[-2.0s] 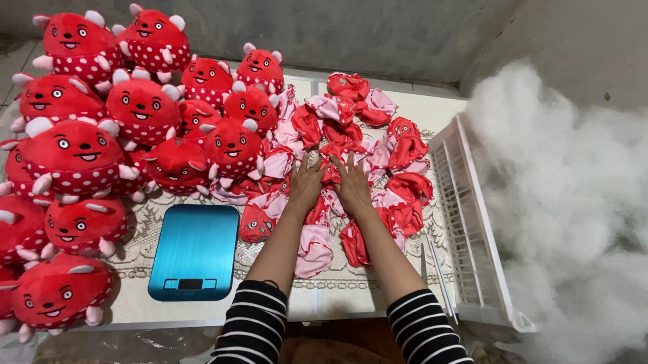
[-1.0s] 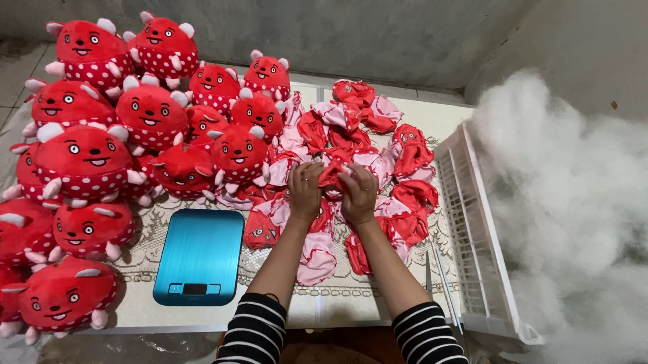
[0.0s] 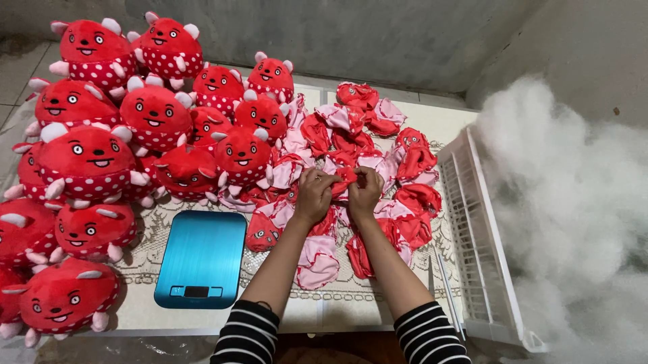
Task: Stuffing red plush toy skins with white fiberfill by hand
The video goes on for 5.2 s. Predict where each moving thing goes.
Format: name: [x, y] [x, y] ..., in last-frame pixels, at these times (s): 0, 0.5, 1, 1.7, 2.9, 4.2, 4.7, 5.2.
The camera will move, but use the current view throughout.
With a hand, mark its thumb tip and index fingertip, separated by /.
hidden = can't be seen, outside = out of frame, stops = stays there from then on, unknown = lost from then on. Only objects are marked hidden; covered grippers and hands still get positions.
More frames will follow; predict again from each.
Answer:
red polka-dot plush toy skin: [341, 182] [345, 177] [339, 179] [345, 175] [342, 182] [338, 175] [330, 175] [338, 180]
left hand: [329, 188]/[341, 177] [343, 175]/[340, 170] [330, 168]/[331, 160] [340, 181]/[340, 176] [342, 198]/[338, 189] [332, 177]/[327, 174] [324, 177]/[320, 180] [330, 182]/[332, 164]
right hand: [350, 173]/[356, 173] [352, 174]/[347, 170] [333, 185]/[338, 181] [355, 176]/[358, 174] [351, 181]/[350, 179] [341, 181]/[339, 174] [329, 187]/[333, 167] [336, 187]/[342, 178]

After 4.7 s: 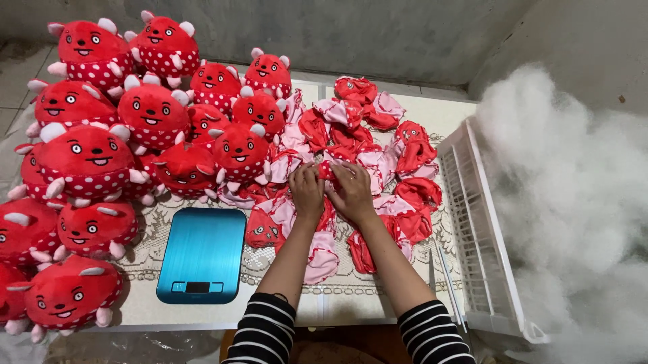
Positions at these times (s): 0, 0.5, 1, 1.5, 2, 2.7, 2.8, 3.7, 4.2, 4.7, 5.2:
red polka-dot plush toy skin: [327, 172] [335, 177] [338, 175] [330, 178] [332, 180] [335, 178] [335, 178] [335, 179] [340, 181] [338, 175] [337, 175]
left hand: [321, 173]/[317, 177] [328, 178]/[329, 160] [330, 179]/[333, 162] [321, 175]/[316, 156] [327, 177]/[323, 160] [335, 182]/[338, 170] [334, 181]/[337, 168] [334, 183]/[335, 170] [329, 178]/[331, 168] [325, 174]/[322, 173] [328, 178]/[323, 176]
right hand: [327, 184]/[330, 163] [334, 183]/[340, 174] [334, 179]/[345, 173] [327, 187]/[332, 174] [328, 189]/[331, 165] [339, 182]/[339, 180] [339, 182]/[340, 177] [341, 185]/[338, 184] [335, 176]/[346, 175] [335, 189]/[343, 164] [335, 187]/[340, 173]

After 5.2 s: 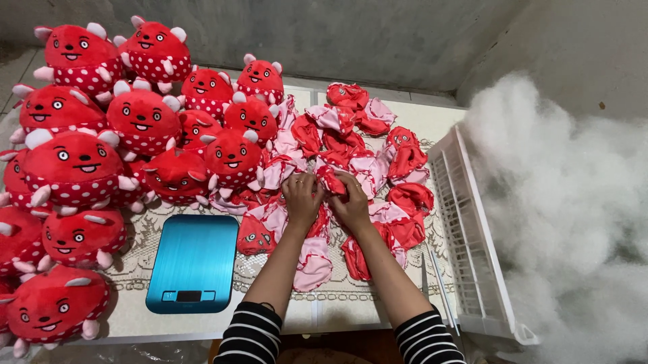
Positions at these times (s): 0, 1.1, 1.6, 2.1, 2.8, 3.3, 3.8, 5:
red polka-dot plush toy skin: [329, 180] [327, 180] [332, 180] [330, 176] [326, 169] [324, 170] [330, 167] [323, 167]
right hand: [327, 192]/[332, 178] [321, 193]/[330, 187] [333, 190]/[342, 169] [329, 189]/[333, 186] [334, 188]/[334, 174] [322, 195]/[328, 176] [330, 180]/[338, 177] [324, 185]/[332, 166]

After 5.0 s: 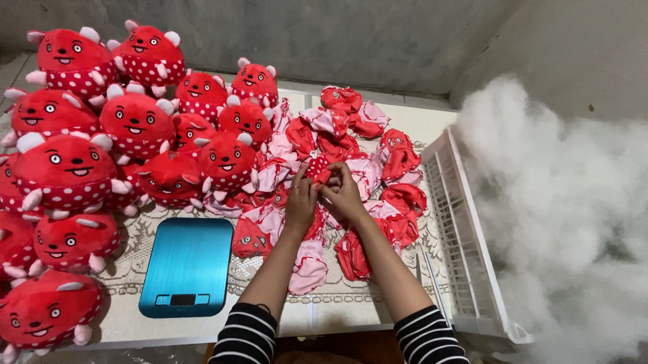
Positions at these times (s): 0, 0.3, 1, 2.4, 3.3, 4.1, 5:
red polka-dot plush toy skin: [318, 170] [321, 170] [333, 179] [332, 187] [322, 187] [321, 185] [330, 186]
left hand: [315, 184]/[313, 182] [327, 190]/[324, 188] [315, 188]/[323, 175] [315, 190]/[323, 171] [310, 187]/[311, 180] [305, 182]/[308, 177] [317, 186]/[317, 179]
right hand: [320, 188]/[327, 169] [321, 187]/[332, 155] [338, 187]/[335, 174] [330, 190]/[332, 180] [324, 192]/[327, 175] [330, 188]/[333, 179] [356, 185]/[351, 180]

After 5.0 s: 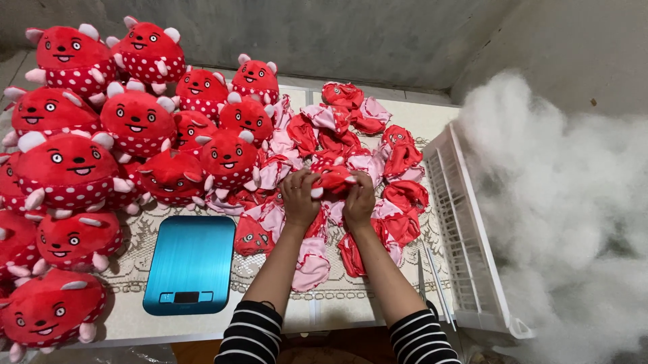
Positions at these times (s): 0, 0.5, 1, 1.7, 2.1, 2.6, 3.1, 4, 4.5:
left hand: [319, 182]/[318, 175] [328, 197]/[329, 170] [318, 191]/[311, 167] [324, 194]/[318, 169] [318, 183]/[313, 185] [312, 183]/[321, 168] [307, 184]/[310, 189] [304, 183]/[311, 161] [318, 188]/[328, 167]
right hand: [358, 181]/[353, 176] [354, 179]/[363, 186] [330, 198]/[337, 162] [347, 181]/[338, 168] [348, 180]/[340, 171] [330, 187]/[321, 181] [341, 180]/[334, 173] [333, 185]/[336, 162] [350, 179]/[340, 169]

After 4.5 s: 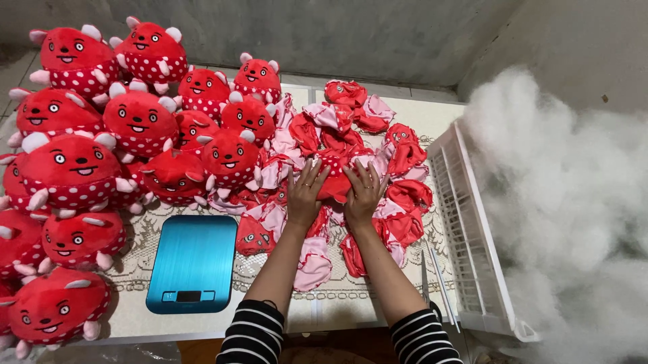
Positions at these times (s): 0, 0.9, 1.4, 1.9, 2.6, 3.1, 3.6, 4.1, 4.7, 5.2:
red polka-dot plush toy skin: [333, 177] [328, 176] [328, 172] [327, 172] [317, 161] stops
tuft of white fiberfill: hidden hidden hidden hidden hidden hidden [441, 169] [454, 171] [447, 184] [446, 177]
left hand: [321, 187]/[331, 166] [313, 183]/[324, 164] [312, 189]/[321, 166] [324, 183]/[328, 168] [416, 170]/[425, 147] [438, 173]/[459, 137] [430, 153]/[437, 151] [451, 175]/[470, 159] [443, 175]/[468, 167] [440, 178]/[447, 173]
right hand: [353, 178]/[343, 168] [329, 191]/[329, 166] [338, 185]/[328, 168] [341, 184]/[331, 171] [434, 156]/[427, 147] [443, 170]/[470, 136] [461, 159]/[510, 148] [453, 174]/[452, 169] [453, 200]/[463, 170] [441, 217]/[461, 176]

